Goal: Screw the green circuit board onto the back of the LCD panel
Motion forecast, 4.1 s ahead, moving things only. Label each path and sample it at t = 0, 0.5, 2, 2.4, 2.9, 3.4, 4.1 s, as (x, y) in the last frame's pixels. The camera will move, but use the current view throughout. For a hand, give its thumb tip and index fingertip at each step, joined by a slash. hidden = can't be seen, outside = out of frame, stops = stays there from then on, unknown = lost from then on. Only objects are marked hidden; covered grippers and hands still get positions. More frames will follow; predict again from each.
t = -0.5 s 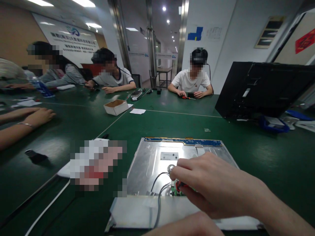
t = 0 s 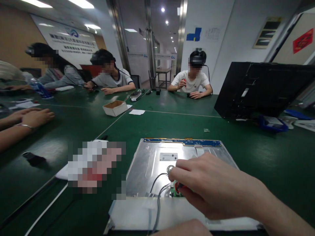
orange and black screwdriver: (177, 186) hidden (182, 180) (183, 179) (183, 180) (183, 179) (181, 181)
right hand: (184, 189)/(180, 189) (184, 190)/(179, 187) (183, 187)/(183, 183) stops

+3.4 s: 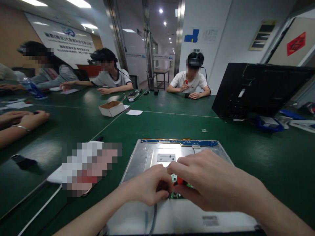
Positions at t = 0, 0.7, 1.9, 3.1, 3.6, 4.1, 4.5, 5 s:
right hand: (179, 187)/(179, 185) (182, 194)/(179, 187) (183, 192)/(179, 190) (180, 185)/(180, 186) (183, 188)/(181, 188) (184, 189)/(181, 189) (184, 196)/(180, 189) (181, 190)/(179, 188)

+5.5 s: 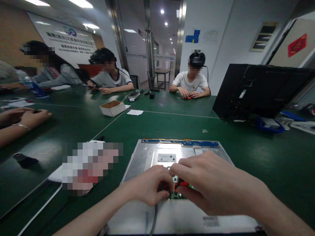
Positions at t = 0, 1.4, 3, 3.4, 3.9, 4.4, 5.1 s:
right hand: (183, 188)/(181, 188) (185, 189)/(181, 187) (183, 189)/(180, 188) (186, 192)/(181, 189) (187, 194)/(181, 188) (184, 191)/(182, 188) (185, 193)/(180, 188)

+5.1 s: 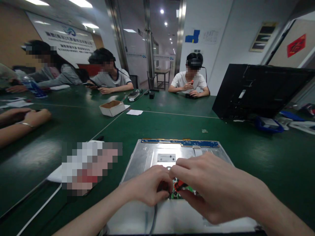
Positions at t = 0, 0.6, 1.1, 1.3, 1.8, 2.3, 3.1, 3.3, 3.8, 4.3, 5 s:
right hand: (184, 193)/(180, 188) (187, 197)/(180, 190) (186, 196)/(181, 189) (184, 191)/(181, 189) (186, 192)/(182, 189) (186, 194)/(179, 188) (182, 188)/(181, 188) (185, 194)/(181, 189) (180, 191)/(177, 188) (185, 192)/(180, 190) (176, 196)/(178, 186)

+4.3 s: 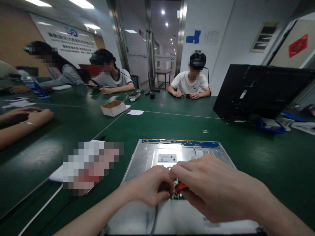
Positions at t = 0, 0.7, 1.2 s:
right hand: (186, 192)/(181, 190) (177, 196)/(179, 186) (179, 191)/(179, 187)

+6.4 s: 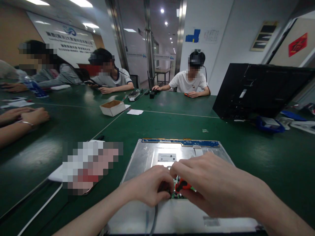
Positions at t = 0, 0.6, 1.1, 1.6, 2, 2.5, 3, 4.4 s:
orange and black screwdriver: (183, 184) (183, 181) (183, 181) (183, 182) (184, 180) (176, 171) (184, 175) (184, 179)
right hand: (186, 189)/(182, 187) (182, 188)/(183, 186) (182, 188)/(182, 186) (182, 189)/(181, 186) (179, 188)/(181, 183) (178, 182)/(170, 167) (187, 179)/(184, 163) (186, 185)/(184, 172)

